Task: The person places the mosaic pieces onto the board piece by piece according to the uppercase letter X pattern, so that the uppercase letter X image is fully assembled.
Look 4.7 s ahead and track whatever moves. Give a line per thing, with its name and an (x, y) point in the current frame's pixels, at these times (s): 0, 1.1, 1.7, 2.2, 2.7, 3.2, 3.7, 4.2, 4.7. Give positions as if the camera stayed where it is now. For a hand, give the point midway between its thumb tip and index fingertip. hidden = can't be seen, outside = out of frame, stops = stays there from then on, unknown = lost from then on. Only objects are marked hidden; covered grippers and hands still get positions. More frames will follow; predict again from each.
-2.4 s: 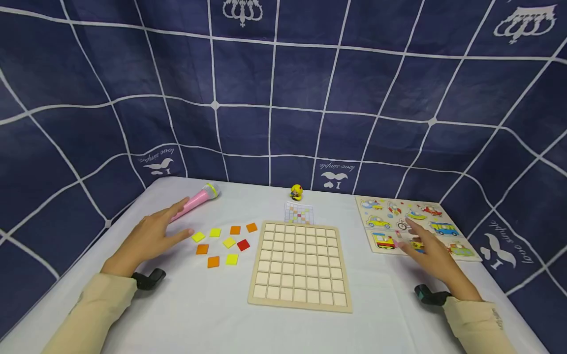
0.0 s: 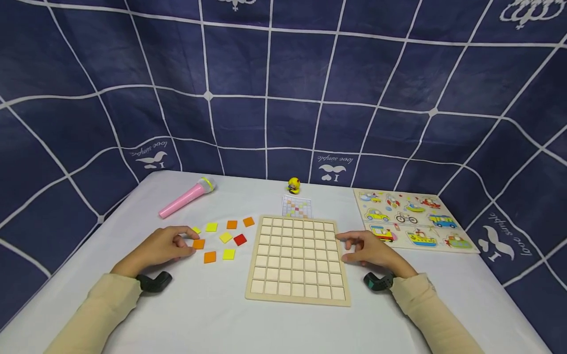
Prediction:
orange square tile: (198, 244) (209, 239) (231, 232) (248, 227) (261, 222) (274, 223) (278, 226) stops
left hand: (189, 250) (199, 244) (222, 236) (239, 232) (253, 226) (268, 226) (272, 229) stops

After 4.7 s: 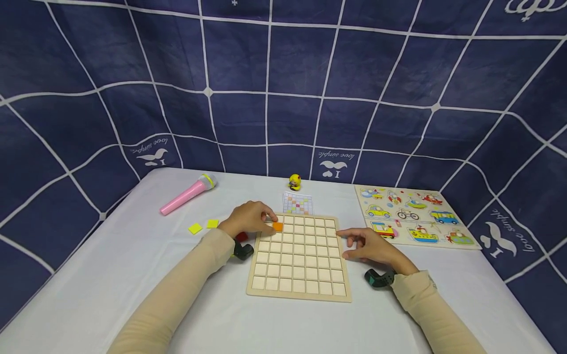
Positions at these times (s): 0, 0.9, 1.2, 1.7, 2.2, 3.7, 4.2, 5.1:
yellow square tile: (195, 229) (195, 229) (195, 229) (195, 229) (195, 229) (194, 231) (197, 230) (220, 228)
left hand: (271, 230) (254, 228) (236, 230) (205, 222) (191, 225) (185, 236) (189, 236) (211, 232)

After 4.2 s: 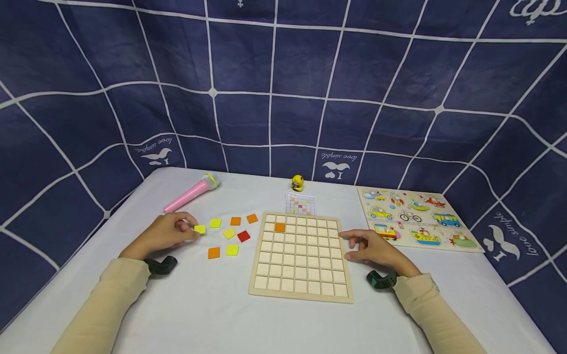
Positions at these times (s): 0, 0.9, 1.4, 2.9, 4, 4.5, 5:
yellow square tile: (200, 229) (223, 227) (243, 228) (308, 224) (323, 228) stops
left hand: (192, 235) (214, 232) (233, 232) (303, 227) (319, 232) stops

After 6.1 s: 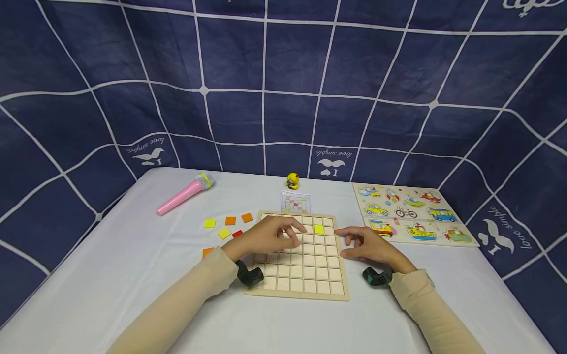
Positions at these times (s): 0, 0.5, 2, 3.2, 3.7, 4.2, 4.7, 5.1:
orange square tile: (206, 252) (206, 252) (206, 252) (213, 251) (224, 242) (244, 243) (265, 235) (275, 233)
left hand: (300, 241) (271, 242) (202, 254) (205, 256) (215, 248) (236, 248) (257, 239) (270, 237)

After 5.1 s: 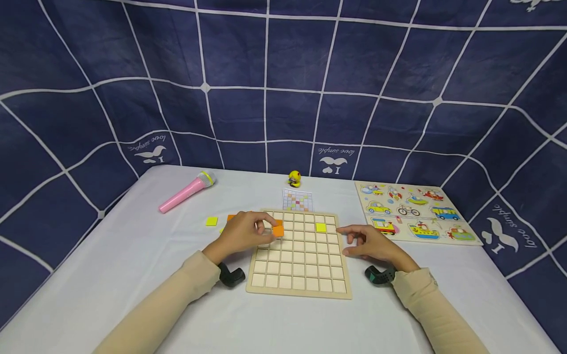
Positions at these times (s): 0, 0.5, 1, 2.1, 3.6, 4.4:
left hand: (272, 235) (281, 234) (283, 236) (274, 235) (234, 235) (234, 238)

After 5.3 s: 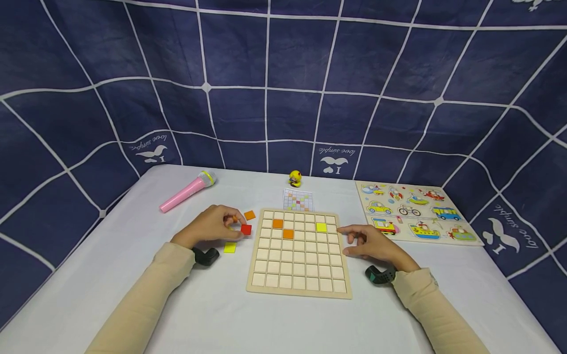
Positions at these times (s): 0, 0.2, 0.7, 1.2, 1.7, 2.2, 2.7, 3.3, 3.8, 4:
yellow square tile: hidden (228, 230) (228, 230) (228, 230) (229, 230) (239, 223) (258, 222) (287, 225) (302, 226) (307, 230)
left hand: (238, 234) (237, 236) (231, 236) (220, 232) (221, 234) (230, 227) (250, 226) (278, 229) (296, 230) (301, 234)

